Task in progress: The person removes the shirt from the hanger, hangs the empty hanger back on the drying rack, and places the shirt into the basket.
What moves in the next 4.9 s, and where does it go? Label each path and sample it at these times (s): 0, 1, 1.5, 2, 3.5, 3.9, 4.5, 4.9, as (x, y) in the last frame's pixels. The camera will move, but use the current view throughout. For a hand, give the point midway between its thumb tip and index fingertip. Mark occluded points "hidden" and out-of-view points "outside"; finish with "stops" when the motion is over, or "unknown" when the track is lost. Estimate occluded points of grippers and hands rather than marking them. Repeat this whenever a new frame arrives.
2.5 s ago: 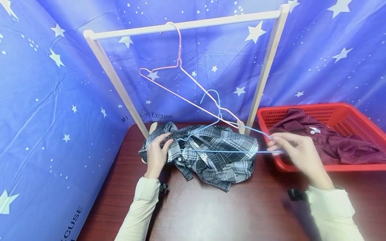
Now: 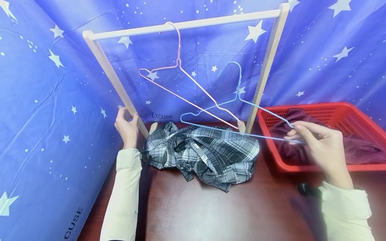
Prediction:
blue wire hanger: (241, 118) (250, 78) (238, 78) (236, 82) (243, 82) stops
gray plaid shirt: (203, 154) (203, 154) (203, 154) (203, 154) (203, 154) (197, 153) stops
right hand: (301, 127) (313, 104) (300, 100) (291, 109) (233, 144) (217, 153) (210, 160) (211, 160)

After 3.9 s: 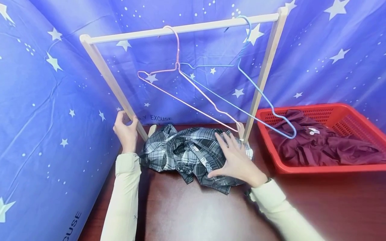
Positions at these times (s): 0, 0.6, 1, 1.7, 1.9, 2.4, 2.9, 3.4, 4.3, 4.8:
gray plaid shirt: (197, 155) (195, 155) (194, 155) (192, 155) (196, 152) (216, 147) (230, 144) (243, 143) (257, 142) (268, 144)
right hand: (217, 155) (210, 162) (211, 162) (215, 157) (218, 152) (239, 143) (254, 137) (267, 135) (291, 133) (306, 134)

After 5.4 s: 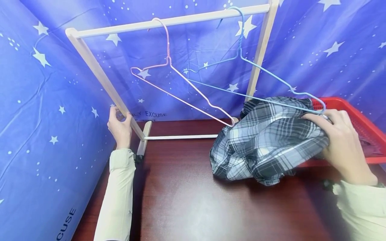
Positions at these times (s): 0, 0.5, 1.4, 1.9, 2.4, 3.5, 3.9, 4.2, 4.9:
gray plaid shirt: (274, 137) (289, 132) (282, 140) (281, 143) (282, 142) (288, 139) stops
right hand: (322, 125) (343, 116) (326, 128) (317, 136) (319, 132) (261, 148) (244, 159) (247, 162) (244, 154)

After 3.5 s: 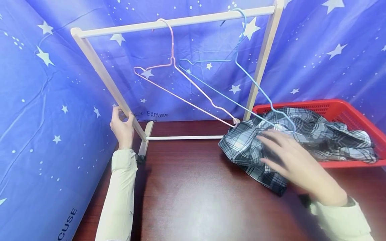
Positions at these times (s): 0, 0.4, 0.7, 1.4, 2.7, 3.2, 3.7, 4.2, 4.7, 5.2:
gray plaid shirt: (289, 141) (289, 141) (292, 139) (293, 140) (294, 138) (299, 136) (306, 134) (312, 133) (314, 134) (315, 136)
right hand: (264, 149) (246, 160) (249, 163) (246, 155) (253, 146) (271, 136) (298, 133) (314, 129) (313, 136) (304, 148)

